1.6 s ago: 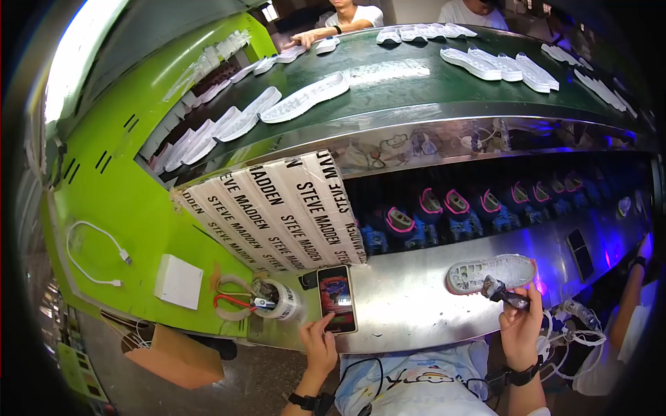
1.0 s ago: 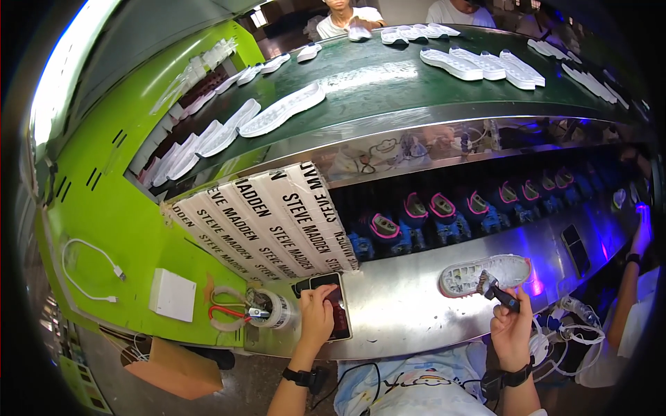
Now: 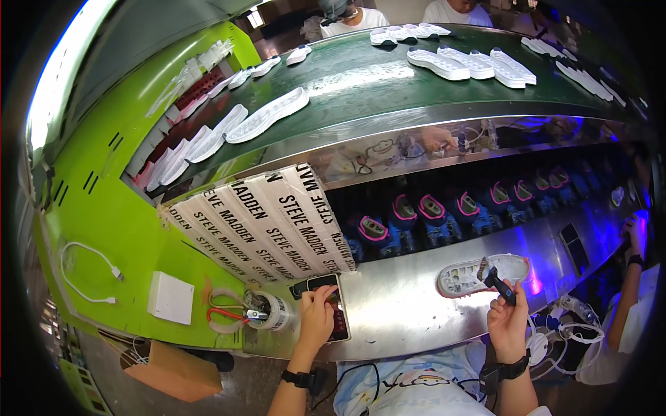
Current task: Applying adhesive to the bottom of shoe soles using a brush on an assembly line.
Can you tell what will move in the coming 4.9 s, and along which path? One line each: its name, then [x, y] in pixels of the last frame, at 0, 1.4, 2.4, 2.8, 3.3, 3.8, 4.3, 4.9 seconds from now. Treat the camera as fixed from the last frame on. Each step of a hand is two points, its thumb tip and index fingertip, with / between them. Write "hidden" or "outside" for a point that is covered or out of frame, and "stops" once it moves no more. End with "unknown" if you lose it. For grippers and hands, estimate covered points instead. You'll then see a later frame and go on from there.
black adhesive brush with hose: [498, 284] [500, 277] [447, 324] [430, 357] [460, 353] [474, 310] [460, 312] [469, 342]
white shoe sole: [437, 64] [437, 64] [416, 320] [410, 301] [432, 338] [450, 315] [428, 299] [434, 286]
left hand: [327, 306]/[329, 289] [303, 308]/[306, 297] [389, 318]/[414, 309] [384, 302]/[417, 294] [443, 316]/[447, 327] [345, 340]/[342, 336] [408, 297]/[427, 274] [412, 281]/[439, 263]
right hand: [520, 282]/[505, 281] [521, 278]/[507, 277] [439, 347]/[435, 331] [431, 356]/[422, 344] [462, 360]/[448, 354] [489, 312]/[475, 297] [462, 320]/[458, 302] [455, 343]/[449, 334]

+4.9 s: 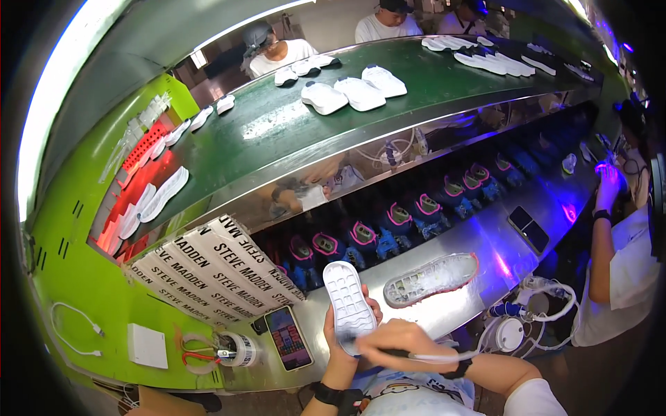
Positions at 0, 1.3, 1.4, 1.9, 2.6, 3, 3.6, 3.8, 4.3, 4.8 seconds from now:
black adhesive brush with hose: [383, 352] [487, 284] [484, 279] [484, 266] [408, 344] [424, 354] [416, 319] [418, 326] [448, 334] [476, 294]
white shoe sole: [349, 307] [306, 222] [231, 180] [184, 171] stops
white shoe sole: [324, 98] [324, 98] [324, 98] [309, 99] [382, 319] [416, 328] [393, 314] [381, 306] [415, 305] [415, 293]
left hand: [328, 305]/[353, 285] [301, 209]/[342, 205] [279, 191]/[307, 182] [291, 109]/[288, 111] [359, 323]/[386, 314] [404, 316]/[417, 323] [371, 317]/[398, 299] [362, 309]/[387, 289] [398, 294]/[420, 294] [409, 280]/[419, 273]
right hand: [369, 354]/[361, 347] [500, 269]/[484, 291] [502, 265]/[483, 282] [491, 279]/[488, 261] [404, 352]/[395, 343] [430, 364]/[413, 361] [411, 338]/[405, 326] [407, 343]/[398, 335] [431, 339]/[422, 338] [472, 302]/[463, 309]

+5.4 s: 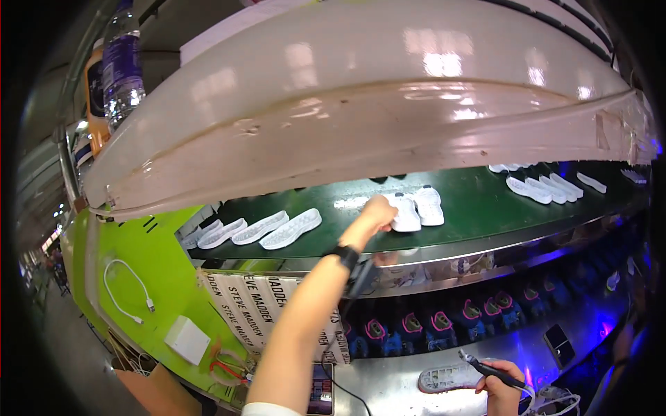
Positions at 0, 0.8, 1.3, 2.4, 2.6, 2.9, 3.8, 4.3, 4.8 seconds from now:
black adhesive brush with hose: [491, 371] [411, 410] [440, 414] [461, 399] [477, 398] [500, 373] [487, 393] [447, 412] [482, 410]
white shoe sole: [404, 212] [402, 372] [416, 399] [450, 370] [458, 376] [459, 358] [333, 221] stops
white shoe sole: [429, 206] [429, 206] [429, 206] [429, 206] [429, 206] [429, 206] [409, 350] [430, 371] [447, 396]
left hand: [397, 212]/[390, 212] [382, 374]/[407, 370] [428, 381]/[429, 394] [438, 361]/[456, 369] [456, 366]/[462, 376] [452, 346]/[466, 351] [390, 347]/[410, 336] [409, 374]/[431, 369] [461, 378]/[460, 392]
right hand: [488, 379]/[490, 364] [412, 412]/[406, 401] outside/[429, 413] [455, 403]/[446, 402] [467, 403]/[459, 401] [505, 374]/[494, 377] [478, 404]/[468, 396] [444, 415]/[437, 403] outside/[465, 414]

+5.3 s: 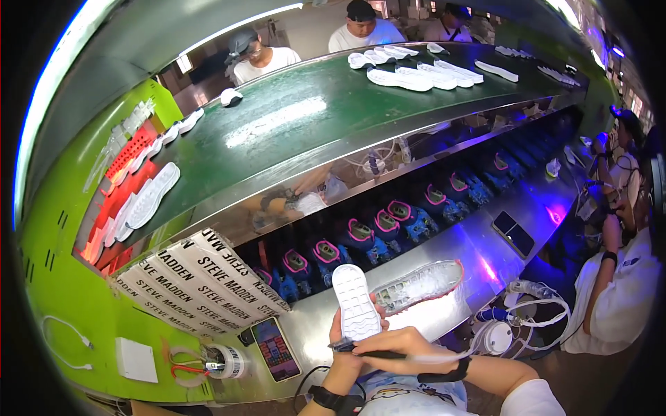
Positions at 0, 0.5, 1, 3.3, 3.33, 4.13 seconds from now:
black adhesive brush with hose: [373, 354] [398, 332] [424, 341] [421, 341] [423, 336] [418, 333]
white shoe sole: [356, 304] [369, 300] [398, 319] [183, 172] stops
white shoe sole: [399, 80] [399, 80] [399, 80] [399, 306] [403, 309] [397, 289]
left hand: [338, 310]/[365, 294] [345, 300]/[379, 293] [394, 307]/[404, 314] [377, 299]/[398, 296] [382, 298]/[401, 297] [376, 297]/[403, 278]
right hand: [373, 348]/[367, 336] [390, 341]/[382, 348] [419, 349]/[410, 349] [421, 348]/[406, 341] [424, 348]/[409, 343] [416, 343]/[409, 333]

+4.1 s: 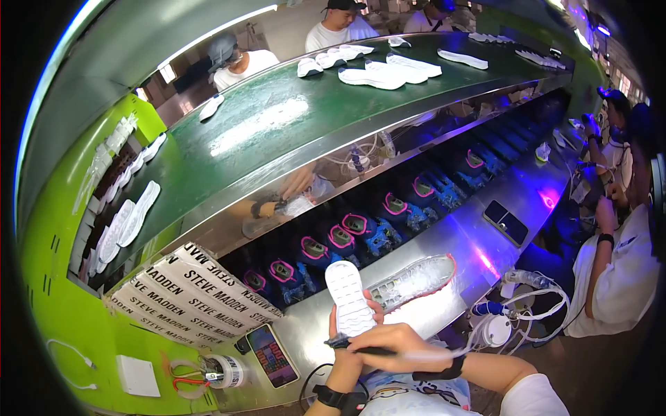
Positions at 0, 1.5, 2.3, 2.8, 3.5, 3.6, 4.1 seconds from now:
black adhesive brush with hose: [364, 348] [472, 253] [406, 317] [405, 329] [430, 279] [427, 284] [433, 312]
white shoe sole: [350, 301] [175, 168] stops
white shoe sole: [370, 78] [370, 78] [351, 308] [369, 288] [390, 290] [392, 291] [390, 277]
left hand: [331, 307]/[359, 288] [337, 90]/[354, 95] [331, 318]/[343, 305] [344, 291]/[375, 282] [371, 294]/[390, 275] [370, 295]/[391, 274] [368, 275]/[398, 263]
right hand: [363, 358]/[355, 347] [475, 252]/[475, 250] [396, 331]/[386, 321] [403, 336]/[390, 328] [414, 306]/[406, 294] [412, 307]/[405, 295] [422, 314]/[417, 321]

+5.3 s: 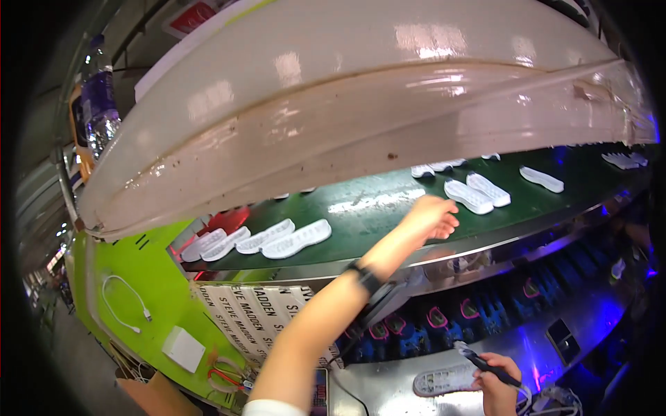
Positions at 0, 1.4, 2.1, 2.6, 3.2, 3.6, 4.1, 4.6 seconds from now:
black adhesive brush with hose: [487, 366] outside [427, 401] outside [460, 410] [484, 393] [535, 369] [471, 399]
white shoe sole: [468, 197] [415, 394] [408, 391] [410, 377] [439, 389] [443, 367] [319, 235] [319, 235]
white shoe sole: [489, 189] [489, 189] [489, 189] [489, 189] [489, 189] [489, 189] [476, 192] [419, 366]
left hand: [447, 203]/[446, 216] [403, 383]/[423, 388] [387, 390]/[415, 384] [396, 372]/[427, 368] [442, 375]/[446, 384] [436, 348]/[451, 354] [467, 192]/[456, 197] [404, 361]/[425, 348]
right hand: [487, 375]/[491, 362] outside [414, 413]/[412, 404] [421, 413]/[412, 413] [453, 412]/[446, 412] [491, 386]/[478, 390] [525, 380]/[534, 362] [472, 404]/[472, 393]

